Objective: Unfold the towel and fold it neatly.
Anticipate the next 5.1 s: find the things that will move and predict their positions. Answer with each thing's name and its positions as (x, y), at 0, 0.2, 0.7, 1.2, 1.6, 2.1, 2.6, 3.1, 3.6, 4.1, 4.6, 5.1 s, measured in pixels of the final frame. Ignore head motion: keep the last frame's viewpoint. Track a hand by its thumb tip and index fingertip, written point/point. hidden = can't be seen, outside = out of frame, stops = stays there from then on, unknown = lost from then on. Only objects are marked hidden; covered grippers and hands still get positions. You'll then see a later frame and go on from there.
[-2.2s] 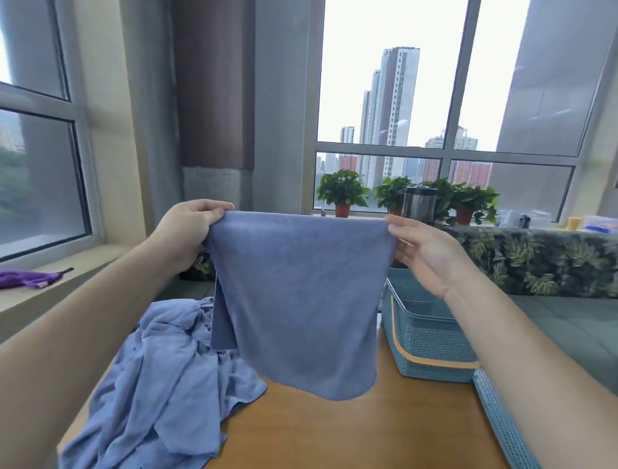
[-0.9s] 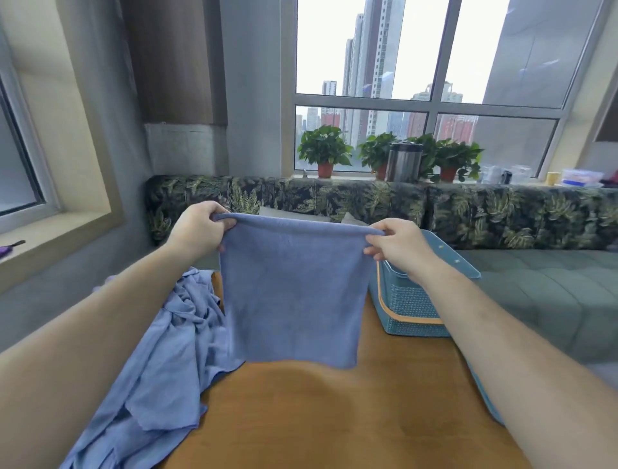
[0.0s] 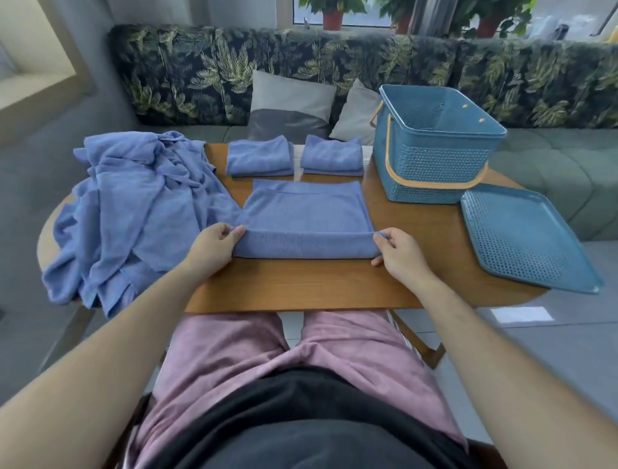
blue microfiber towel: (306, 220) (306, 228) (307, 243) (307, 255) (303, 265) (299, 269) (309, 268) (309, 265) (314, 257) (314, 258) (311, 246) (308, 129)
left hand: (242, 225)/(231, 247) (236, 212)/(244, 253) (306, 260)/(301, 238) (297, 248)/(295, 228) (283, 219)/(279, 211) (276, 216)/(273, 215) (274, 215)/(270, 215) (271, 211)/(266, 214) (264, 199)/(258, 201) (263, 199)/(260, 200) (254, 184)/(254, 183) (233, 73)/(233, 72)
right hand: (377, 235)/(374, 243) (376, 227)/(376, 258) (316, 265)/(324, 240) (305, 253)/(308, 231) (301, 223)/(299, 221) (296, 217)/(296, 214) (339, 216)/(339, 210) (349, 217)/(350, 206) (367, 200)/(368, 207) (363, 202)/(363, 205) (368, 198)/(371, 193) (384, 83)/(383, 81)

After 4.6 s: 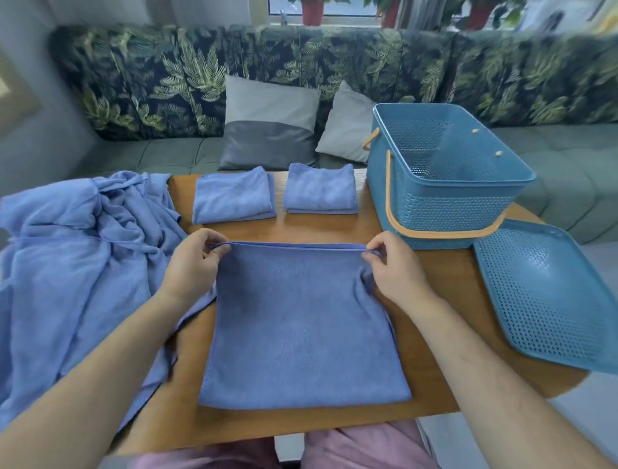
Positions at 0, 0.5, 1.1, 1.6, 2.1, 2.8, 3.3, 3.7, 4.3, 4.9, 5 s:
blue microfiber towel: (301, 325) (288, 195) (293, 289) (297, 313) (297, 294) (299, 294) (304, 293) (301, 277) (303, 293) stops
left hand: (226, 247)/(226, 247) (180, 125)/(180, 123) (207, 331)/(202, 333) (211, 288)/(211, 295) (227, 261)/(227, 265) (279, 285)/(268, 260) (307, 294)/(306, 267) (309, 281)/(303, 256) (295, 311)/(296, 277) (289, 339)/(289, 323) (291, 346)/(289, 327)
right hand: (367, 255)/(370, 250) (387, 132)/(386, 130) (379, 337)/(378, 336) (378, 289)/(378, 294) (363, 261)/(367, 265) (329, 279)/(336, 256) (333, 277)/(333, 255) (310, 284)/(318, 281) (308, 302)/(302, 275) (364, 356)/(327, 325) (368, 354)/(332, 322)

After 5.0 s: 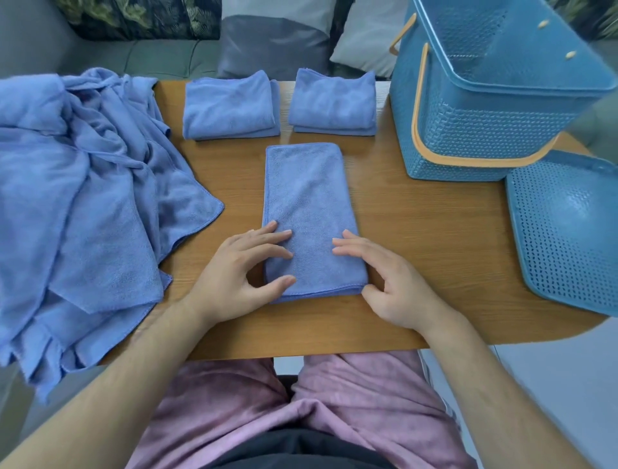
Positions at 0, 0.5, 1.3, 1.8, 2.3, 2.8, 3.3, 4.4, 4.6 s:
blue microfiber towel: (311, 220) (309, 214) (304, 207) (303, 205) (303, 204) (246, 112) (229, 96) stops
left hand: (291, 275)/(290, 255) (300, 305)/(293, 234) (271, 178)/(260, 200) (310, 205)/(310, 181) (301, 209)/(285, 186) (210, 107)/(215, 83) (204, 82)/(209, 70) (30, 102)/(24, 108) (24, 86)/(28, 109)
right hand: (373, 287)/(336, 253) (357, 246)/(346, 241) (342, 174)/(343, 190) (320, 190)/(314, 171) (322, 212)/(327, 190) (275, 118)/(272, 81) (246, 75)/(246, 47) (66, 103)/(70, 101) (60, 78)/(79, 105)

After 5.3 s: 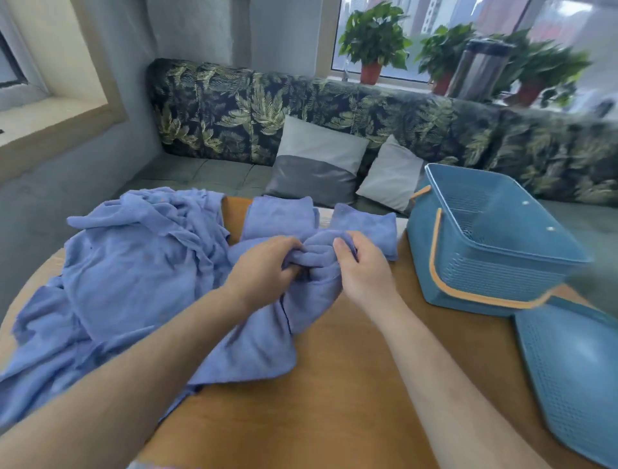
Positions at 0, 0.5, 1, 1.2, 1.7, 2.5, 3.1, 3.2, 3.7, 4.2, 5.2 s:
blue microfiber towel: (295, 295) (335, 340) (349, 360) (354, 357) (372, 358) (346, 346) (329, 312) (334, 309) (327, 248) (359, 210) (353, 175)
left hand: (295, 266)/(302, 256) (333, 329)/(324, 310) (349, 332)/(349, 332) (355, 317)/(358, 318) (369, 349)/(362, 338) (357, 303)/(350, 321) (295, 257)/(289, 259) (288, 249)/(282, 251) (265, 168)/(259, 156) (249, 96)/(238, 93) (258, 68)/(261, 66)
right hand: (340, 241)/(347, 259) (396, 343)/(394, 348) (404, 331)/(407, 344) (385, 336)/(391, 354) (409, 337)/(418, 342) (371, 315)/(370, 303) (410, 285)/(404, 293) (418, 282)/(414, 294) (447, 191)/(443, 195) (514, 114)/(507, 104) (498, 113)/(492, 107)

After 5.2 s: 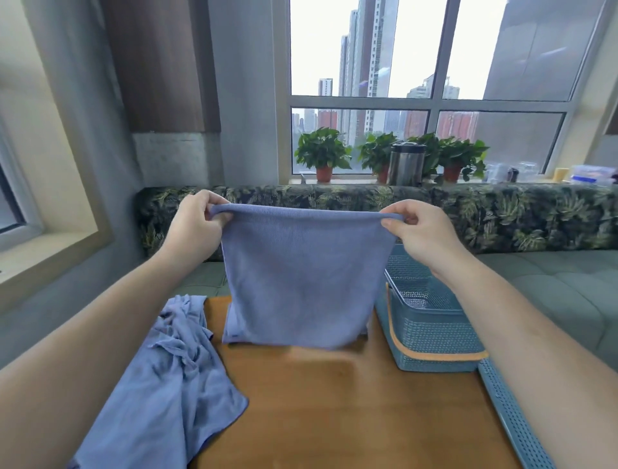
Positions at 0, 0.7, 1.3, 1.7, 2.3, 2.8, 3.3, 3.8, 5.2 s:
blue microfiber towel: (301, 274) (310, 389) (310, 414) (311, 437) (313, 461) outside outside outside (316, 449)
left hand: (225, 213)/(227, 212) (241, 391)/(239, 401) (278, 407)/(278, 415) (304, 461)/(298, 421) (305, 441)/(300, 407) (334, 402)/(327, 378) (328, 397)/(326, 383) (320, 395)/(318, 395) (249, 369)/(244, 375)
right hand: (386, 220)/(381, 218) (388, 400)/(389, 414) (351, 402)/(347, 408) (326, 465)/(332, 422) (325, 451)/(329, 417) (358, 374)/(363, 360) (358, 399)/(358, 391) (364, 401)/(363, 383) (358, 361)/(369, 365)

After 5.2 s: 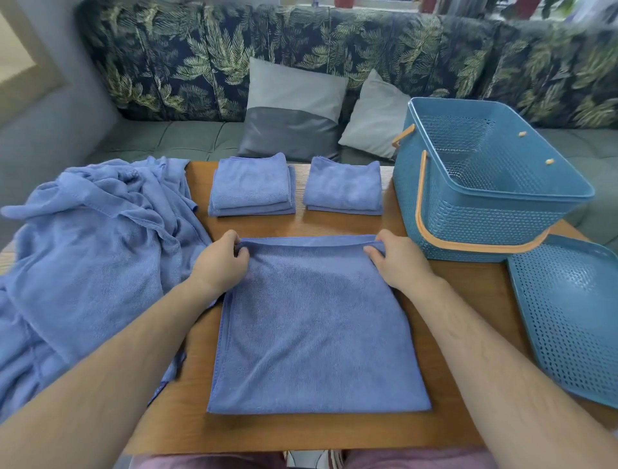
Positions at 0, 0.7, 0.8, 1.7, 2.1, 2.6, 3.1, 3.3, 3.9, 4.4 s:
blue microfiber towel: (314, 326) (313, 317) (313, 316) (306, 274) (323, 191) (325, 170) (324, 308) (331, 357) (327, 318) (325, 314)
left hand: (241, 247)/(235, 252) (239, 238)/(238, 236) (241, 238)/(241, 238) (197, 177)/(200, 167) (192, 72)/(193, 62) (206, 158)/(204, 154) (229, 343)/(228, 345) (221, 363)/(221, 367) (250, 264)/(249, 266) (256, 263)/(251, 261)
right hand: (369, 245)/(381, 250) (373, 238)/(373, 236) (374, 238)/(374, 238) (408, 178)/(411, 166) (455, 66)/(454, 65) (456, 166)/(452, 165) (421, 366)/(420, 365) (444, 389)/(443, 391) (407, 282)/(409, 288) (403, 283)/(398, 281)

